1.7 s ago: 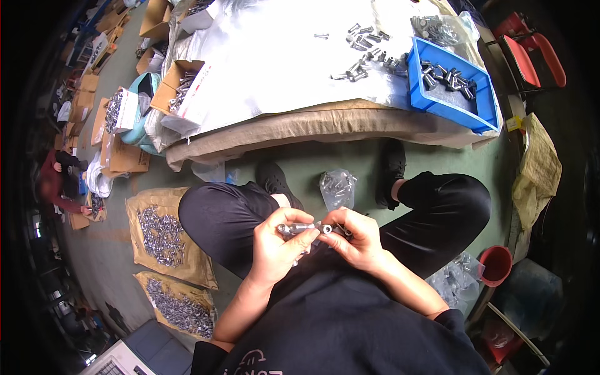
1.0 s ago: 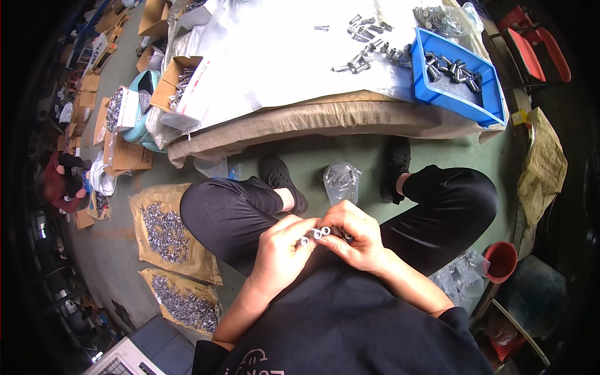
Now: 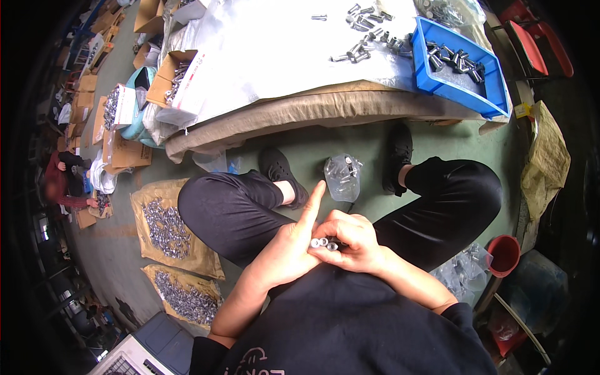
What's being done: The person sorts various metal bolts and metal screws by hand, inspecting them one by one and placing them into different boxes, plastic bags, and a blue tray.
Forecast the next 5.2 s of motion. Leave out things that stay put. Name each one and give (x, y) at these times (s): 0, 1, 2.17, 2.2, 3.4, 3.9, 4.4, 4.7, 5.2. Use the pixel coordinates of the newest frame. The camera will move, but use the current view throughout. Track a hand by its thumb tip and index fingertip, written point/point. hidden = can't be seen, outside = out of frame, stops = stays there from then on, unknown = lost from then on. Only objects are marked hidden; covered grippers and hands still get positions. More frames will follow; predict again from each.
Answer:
handful of metal bolts: (325, 244) (293, 226) (345, 157) (346, 162) (323, 217) (356, 213) (353, 217) (344, 217) (374, 207)
left hand: (322, 251)/(318, 184) (304, 207)/(317, 204) (332, 176)/(329, 121) (334, 185)/(330, 129) (307, 187)/(322, 192) (310, 205)/(319, 187) (305, 203)/(316, 212) (310, 202)/(329, 220) (323, 218)/(332, 207)
right hand: (313, 253)/(315, 235) (334, 192)/(330, 199) (324, 158)/(322, 153) (320, 164)/(319, 160) (327, 222)/(331, 206) (343, 213)/(339, 205) (331, 232)/(337, 216) (327, 228)/(335, 212) (363, 199)/(359, 196)

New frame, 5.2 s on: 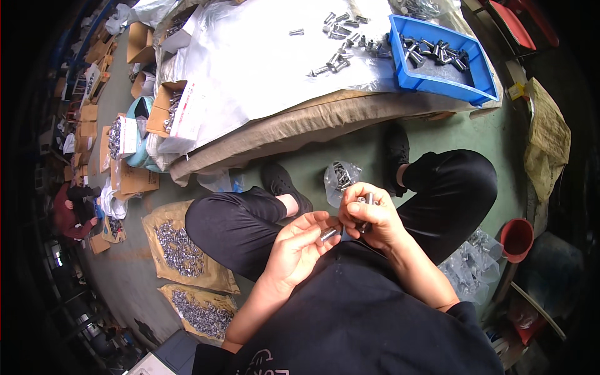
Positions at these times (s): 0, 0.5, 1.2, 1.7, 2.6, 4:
handful of metal bolts: (365, 212) (346, 219) (343, 230) (337, 228) (334, 229) (309, 229)
left hand: (318, 227)/(326, 215) (317, 231)/(326, 213) (289, 215)/(293, 195) (296, 210)/(303, 195) (309, 217)/(313, 202) (303, 213)/(310, 204)
right hand: (353, 205)/(349, 202) (325, 227)/(324, 224) (325, 235)/(334, 226) (318, 234)/(327, 225) (320, 233)/(323, 218) (356, 205)/(346, 183)

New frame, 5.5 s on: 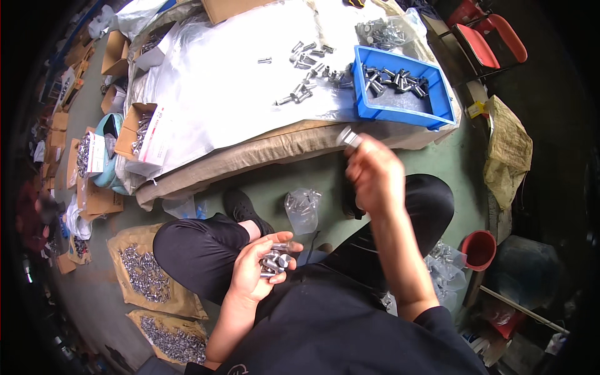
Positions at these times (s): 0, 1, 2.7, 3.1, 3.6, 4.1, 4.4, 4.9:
handful of metal bolts: (274, 261) (274, 260) (282, 267) (280, 264) (280, 267) (259, 253) stops
flanged metal bolt: hidden (301, 225) (293, 239) (290, 240) (285, 247) (287, 243) stops
left hand: (269, 240)/(286, 234) (271, 239)/(281, 234) (275, 240)/(292, 238) (273, 241)/(285, 241) (267, 237)/(289, 226) (274, 246)/(276, 237) (280, 255)/(276, 233) (272, 243)/(277, 235)
right hand: (365, 146)/(356, 143) (308, 222)/(299, 211) (304, 241)/(297, 228) (301, 246)/(293, 230) (288, 255)/(284, 243) (292, 250)/(289, 234) stops

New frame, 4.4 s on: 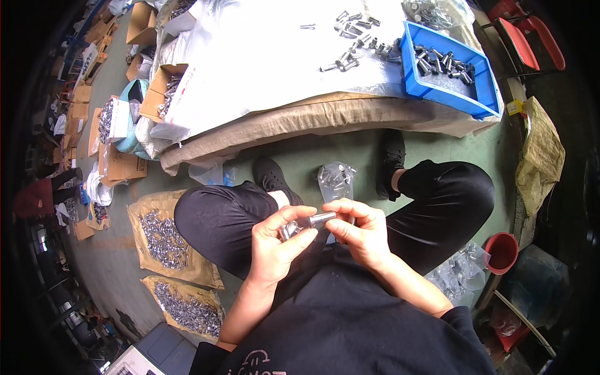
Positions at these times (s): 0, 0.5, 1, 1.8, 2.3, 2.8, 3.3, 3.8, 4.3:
handful of metal bolts: (289, 231) (292, 230) (301, 245) (285, 227) (290, 237) (302, 243) (300, 229) (302, 227) (296, 233)
flanged metal bolt: hidden hidden hidden hidden hidden (311, 222) (321, 215) (316, 215) (323, 214)
left hand: (311, 231)/(309, 207) (304, 218)/(310, 209) (298, 214)/(309, 223) (304, 221)/(306, 207) (303, 217)/(309, 204) (298, 216)/(312, 207) (323, 222)/(321, 202) (316, 218)/(312, 205) (312, 219)/(311, 206)
right hand: (327, 226)/(325, 208) (329, 224)/(325, 207) (328, 223)/(325, 208) (329, 225)/(325, 207) (345, 211)/(338, 206) (317, 225)/(317, 213) (334, 203)/(323, 210) (329, 211)/(327, 211) (331, 219)/(329, 202)

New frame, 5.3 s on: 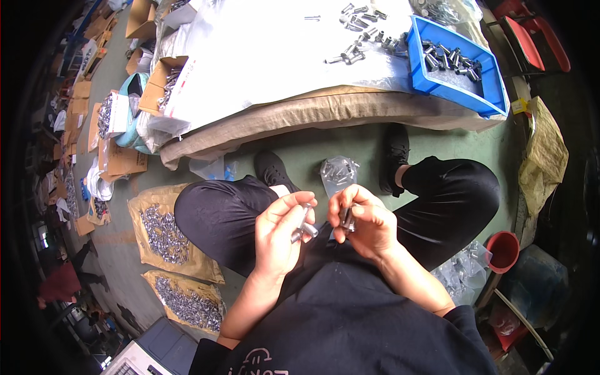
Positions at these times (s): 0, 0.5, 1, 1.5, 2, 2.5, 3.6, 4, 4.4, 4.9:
handful of metal bolts: (304, 228) (295, 218) (295, 244) (302, 233) (300, 217) (298, 223) hidden hidden hidden hidden
flanged metal bolt: hidden (313, 221) (318, 214) (327, 202) hidden hidden hidden hidden hidden hidden
flanged metal bolt: hidden hidden hidden hidden (308, 208) (305, 203) (321, 212) (328, 207) (323, 211) (317, 217)
flanged metal bolt: hidden hidden hidden hidden hidden hidden hidden (297, 217) (295, 229) (292, 243)
left hand: (305, 210)/(311, 198) (285, 199)/(294, 191) (293, 210)/(307, 212) (302, 212)/(312, 201) (304, 212)/(301, 196) (297, 205)/(288, 203) (307, 221)/(309, 204) (311, 223)/(307, 193) (312, 220)/(311, 208) (297, 215)/(304, 204)
right hand: (345, 204)/(343, 204) (318, 229)/(318, 221) (329, 224)/(329, 209) (342, 204)/(341, 191) (404, 123)/(402, 120) (311, 218)/(312, 208) (328, 216)/(326, 201) (342, 202)/(331, 198) (339, 208)/(329, 204) (326, 224)/(326, 211)

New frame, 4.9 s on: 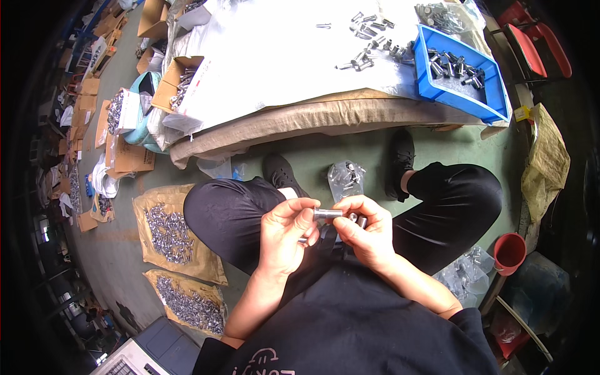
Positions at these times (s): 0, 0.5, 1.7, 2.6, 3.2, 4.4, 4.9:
flanged metal bolt: (303, 240) hidden (296, 246) (299, 238) (302, 233) (325, 210) (328, 206)
left hand: (308, 212)/(315, 202) (318, 222)/(317, 198) (294, 206)/(310, 197) (313, 217)/(315, 201) (302, 207)/(304, 186) (315, 217)/(314, 200) (322, 216)/(318, 199)
right hand: (336, 222)/(336, 209) (335, 222)/(337, 206) (336, 215)/(333, 205) (332, 223)/(331, 207) (341, 213)/(337, 203) (337, 214)/(329, 199) (339, 210)/(331, 200)

